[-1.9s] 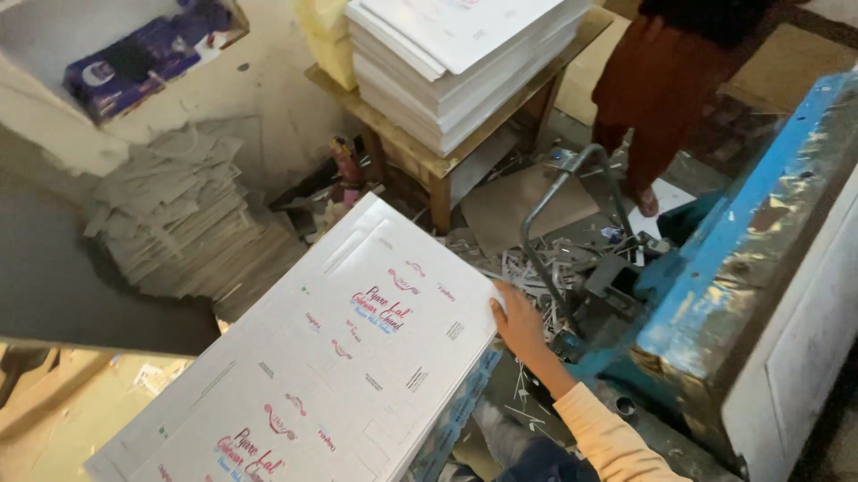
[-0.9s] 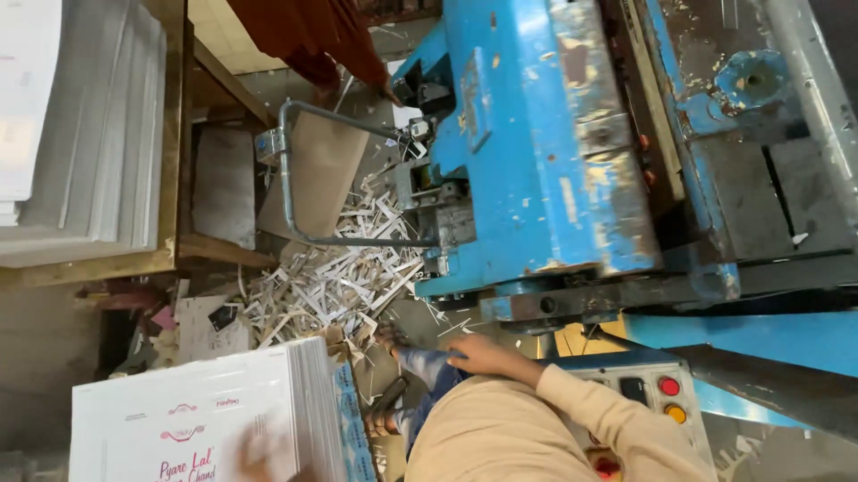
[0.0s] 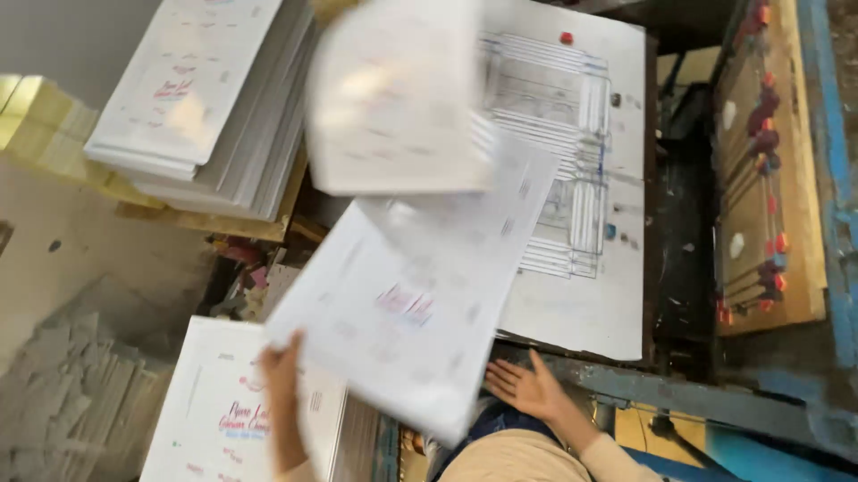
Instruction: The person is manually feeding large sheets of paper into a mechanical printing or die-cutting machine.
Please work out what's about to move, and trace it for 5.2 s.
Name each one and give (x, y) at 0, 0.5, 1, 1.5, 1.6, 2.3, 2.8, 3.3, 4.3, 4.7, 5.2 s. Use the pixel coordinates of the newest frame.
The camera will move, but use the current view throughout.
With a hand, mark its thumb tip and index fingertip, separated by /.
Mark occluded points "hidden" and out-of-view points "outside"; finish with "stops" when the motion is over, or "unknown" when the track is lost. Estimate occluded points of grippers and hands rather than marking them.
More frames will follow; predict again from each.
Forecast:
white printed sheet: (416, 281) outside outside outside outside outside outside (227, 450) hidden hidden hidden
white printed sheet: (398, 94) (398, 94) (398, 94) (398, 94) (398, 94) (398, 94) (398, 94) (398, 94) (310, 397) outside outside
left hand: (302, 334)/(301, 345) outside outside outside outside outside outside (475, 472)/(476, 453) outside outside outside
right hand: (532, 344)/(500, 356) (433, 297)/(418, 302) (374, 322)/(368, 308) (362, 325)/(354, 313) (358, 327)/(350, 314) (356, 330)/(348, 319) (368, 329)/(360, 324) (378, 374)/(384, 355) (476, 329)/(453, 340) (390, 358)/(383, 352) (371, 400)/(379, 405)

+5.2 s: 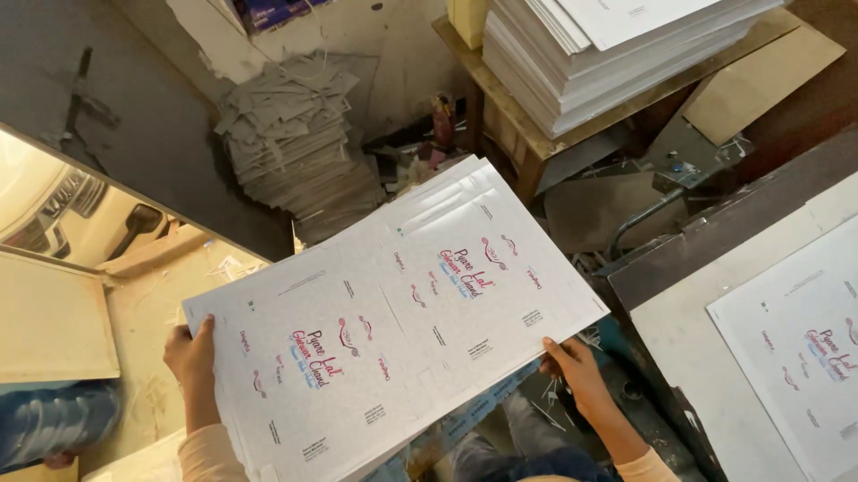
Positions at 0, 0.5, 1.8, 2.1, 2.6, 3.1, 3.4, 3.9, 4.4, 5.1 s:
white printed sheet: (389, 315) (383, 315) (380, 296) (416, 277) (416, 277) (416, 277) hidden hidden hidden hidden
white printed sheet: (804, 341) (804, 341) (804, 341) (804, 341) outside (570, 305) (437, 348) (409, 330) (405, 316) (401, 315)
left hand: (211, 318)/(201, 330) (194, 323)/(172, 336) unknown
right hand: (549, 343)/(544, 352) (544, 345)/(544, 361) (585, 276)/(570, 273) (578, 330)/(575, 325) outside/(662, 475) (678, 357)/(651, 347) (624, 306)/(615, 295) (590, 290)/(600, 273) stops

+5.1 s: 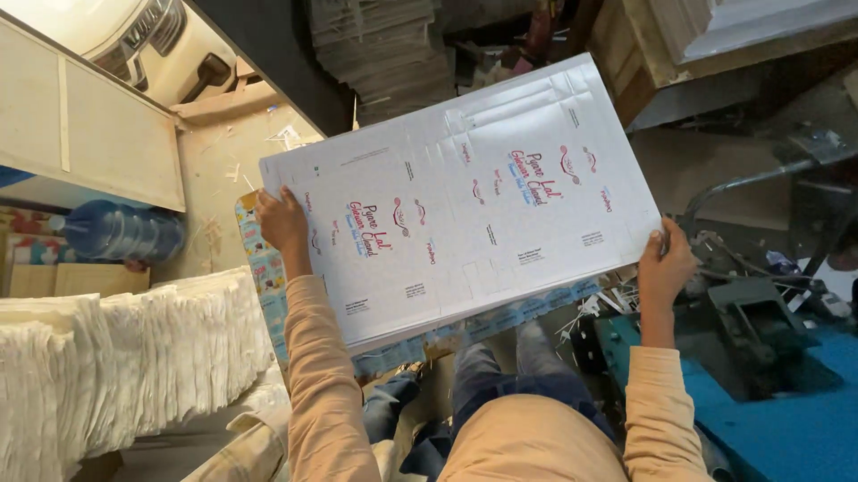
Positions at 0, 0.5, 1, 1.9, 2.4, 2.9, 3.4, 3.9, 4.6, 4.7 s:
white printed sheet: (456, 201) (492, 203) (628, 225) (628, 225) hidden hidden hidden hidden hidden hidden
white printed sheet: hidden hidden hidden outside (492, 221) (460, 175) (471, 173) (445, 188) stops
left hand: (284, 188)/(257, 191) (351, 242)/(348, 237) outside/(855, 470) (677, 166)/(683, 154) (219, 146)/(204, 160) (231, 165)/(220, 163) (279, 186)/(238, 179) (278, 171)/(241, 169) stops
right hand: (654, 234)/(665, 220) (663, 232)/(671, 220) (623, 364)/(632, 345) (703, 361)/(656, 335) (624, 259)/(619, 259) (640, 258)/(639, 265) (634, 260)/(634, 273) (543, 303)/(538, 315) (479, 335)/(478, 345) (505, 332)/(506, 349)

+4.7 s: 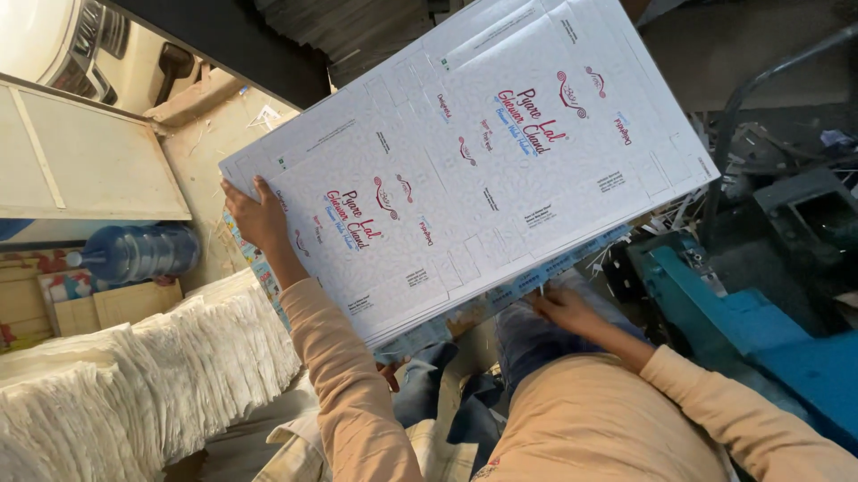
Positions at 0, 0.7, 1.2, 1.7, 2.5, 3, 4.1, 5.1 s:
white printed sheet: (445, 171) (444, 182) (449, 177) (441, 178) (430, 175) (422, 175) (716, 201) (716, 201)
left hand: (258, 181)/(220, 184) (256, 180)/(216, 185) (262, 179)/(219, 185) (259, 175)/(216, 181) (257, 178)/(214, 186) (257, 178)/(216, 186) outside (581, 113)/(573, 86)
right hand: (532, 296)/(536, 312) (398, 343)/(390, 360) (411, 338)/(409, 357) (516, 291)/(511, 307) (601, 295)/(599, 294) (599, 300)/(601, 292) (641, 330)/(653, 310) (746, 278)/(699, 258)

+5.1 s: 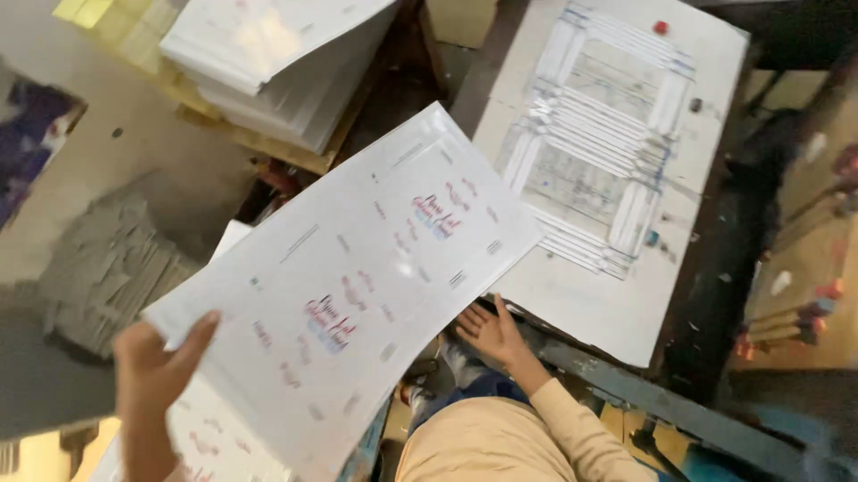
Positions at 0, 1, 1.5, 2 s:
white printed sheet: (359, 274) (205, 399) (209, 392) (210, 384)
left hand: (214, 318)/(202, 305) outside (71, 454)/(78, 469) (73, 452)/(76, 461)
right hand: (496, 295)/(467, 301) (362, 275)/(363, 263) (359, 260)/(359, 248) (355, 264)/(355, 252)

